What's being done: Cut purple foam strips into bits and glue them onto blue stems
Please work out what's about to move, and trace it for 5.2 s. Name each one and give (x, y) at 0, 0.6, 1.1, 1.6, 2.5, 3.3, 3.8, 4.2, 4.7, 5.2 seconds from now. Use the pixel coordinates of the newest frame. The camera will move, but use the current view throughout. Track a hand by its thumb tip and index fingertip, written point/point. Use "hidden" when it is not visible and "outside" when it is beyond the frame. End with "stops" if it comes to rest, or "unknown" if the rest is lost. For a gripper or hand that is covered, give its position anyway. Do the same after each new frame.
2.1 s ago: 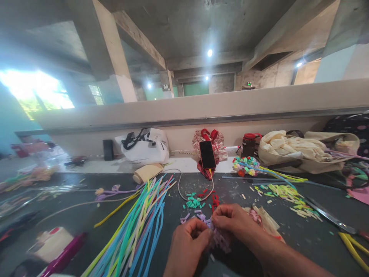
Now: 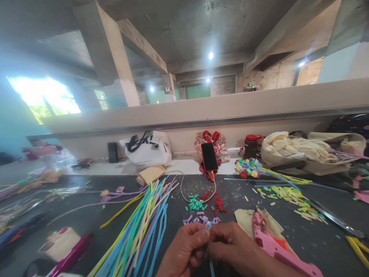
blue pipe-cleaner stem: (210, 259) (210, 251) (206, 254) (192, 256) (209, 256) (204, 254) (205, 253) (202, 250) (205, 252) (206, 251)
left hand: (209, 232)/(204, 238) (208, 225)/(208, 234) (199, 219)/(196, 226) (199, 219)/(199, 227) (212, 225)/(208, 229) (207, 222)/(206, 226) (207, 222)/(205, 225) (204, 219)/(202, 223) (207, 223)/(205, 227) (207, 221)/(205, 224)
right hand: (210, 252)/(205, 260) (210, 245)/(205, 255) (222, 218)/(217, 223) (227, 229)/(222, 235) (220, 231)/(216, 235) (216, 225)/(213, 226) (216, 225)/(210, 226) (216, 217)/(221, 227) (217, 225)/(219, 223) (214, 220)/(214, 221)

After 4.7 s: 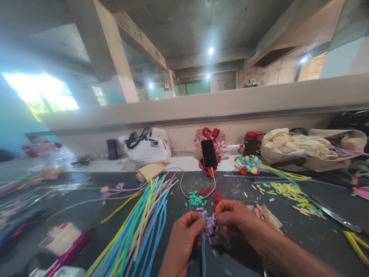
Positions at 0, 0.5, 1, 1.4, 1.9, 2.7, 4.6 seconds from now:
blue pipe-cleaner stem: (204, 246) (205, 246) (206, 247) (206, 247) (205, 248) (205, 245) (206, 233)
left hand: (206, 219)/(204, 223) (206, 216)/(204, 219) (210, 218)/(209, 219) (213, 220)/(212, 223) (213, 220)/(213, 226) (207, 217)/(207, 230) (211, 201)/(211, 212)
right hand: (216, 220)/(218, 218) (213, 215)/(213, 217) (210, 216)/(212, 222) (211, 221)/(215, 228) (214, 223)/(218, 231) (227, 201)/(226, 206) unknown

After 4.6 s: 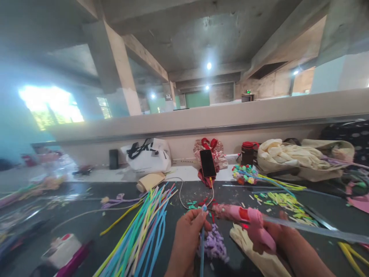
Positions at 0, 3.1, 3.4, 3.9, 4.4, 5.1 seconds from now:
blue pipe-cleaner stem: (202, 243) (205, 244) (205, 245) (203, 246) (202, 257) (203, 248)
left hand: (208, 211)/(208, 222) (210, 220)/(211, 235) (210, 220)/(212, 235) (209, 220)/(211, 237) (210, 222)/(213, 239) (208, 219)/(214, 244)

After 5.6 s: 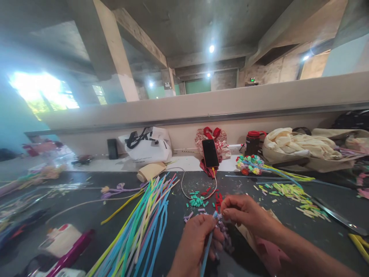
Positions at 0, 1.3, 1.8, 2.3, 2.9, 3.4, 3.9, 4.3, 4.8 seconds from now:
blue pipe-cleaner stem: (209, 245) (204, 250) (208, 241) (217, 230) (214, 240) (213, 242) (208, 237) (215, 224) (215, 225)
left hand: (218, 216)/(221, 231) (218, 222)/(222, 235) (216, 213)/(215, 221) (219, 218)/(217, 222) (215, 212)/(218, 222) (223, 221)/(219, 233) (216, 214)/(213, 222) (216, 218)/(214, 225) (218, 221)/(218, 228)
right hand: (224, 213)/(225, 219) (225, 217)/(222, 222) (220, 217)/(217, 216) (219, 221)/(216, 216) (223, 221)/(220, 221) (225, 223)/(221, 221) (220, 215)/(220, 216) (218, 213)/(219, 217) (219, 216)/(219, 218)

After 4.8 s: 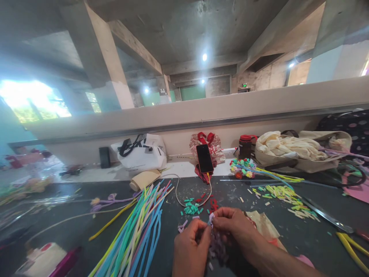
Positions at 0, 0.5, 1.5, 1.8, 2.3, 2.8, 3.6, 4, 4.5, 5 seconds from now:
blue pipe-cleaner stem: (209, 232) (204, 250) (205, 250) (205, 248) (205, 249) (195, 244) (204, 254) (213, 249) (212, 250) (205, 248)
left hand: (211, 228)/(212, 236) (213, 226)/(211, 238) (214, 225)/(211, 236) (213, 226)/(212, 238) (213, 226)/(211, 237) (205, 221)/(207, 230) (215, 232)/(218, 251) (219, 243)/(220, 265) (219, 241)/(219, 263) (212, 228)/(216, 247)
right hand: (212, 223)/(213, 225) (214, 224)/(213, 224) (214, 220)/(217, 227) (214, 222)/(217, 226) (213, 226)/(214, 232) (217, 221)/(223, 229) (220, 219)/(215, 216) (230, 249)/(215, 230) (222, 240)/(216, 232) (221, 225)/(212, 216)

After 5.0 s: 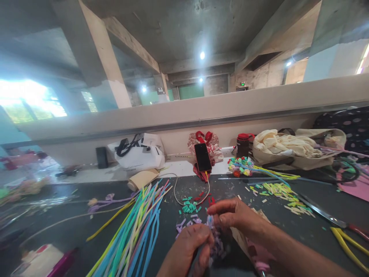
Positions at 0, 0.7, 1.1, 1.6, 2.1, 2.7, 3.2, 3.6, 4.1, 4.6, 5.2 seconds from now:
blue pipe-cleaner stem: (202, 246) (201, 245) (206, 231) (206, 230) (204, 228) (210, 234) (210, 232) (208, 227) stops
left hand: (209, 226)/(213, 244) (211, 222)/(214, 235) (212, 225)/(207, 217) (211, 227)/(210, 217) (209, 225)/(195, 203) (216, 236)/(204, 205) (215, 235)/(204, 206) (209, 229)/(199, 203) (206, 227)/(198, 204) (209, 229)/(199, 205) (212, 232)/(202, 206)
right hand: (218, 223)/(210, 215) (210, 216)/(209, 219) (210, 215)/(209, 221) (209, 216)/(211, 227) (213, 209)/(209, 221) (220, 228)/(214, 221) (218, 227)/(216, 223) (219, 200)/(209, 206) (213, 227)/(208, 215) (215, 226)/(208, 215) (215, 219)/(214, 220)

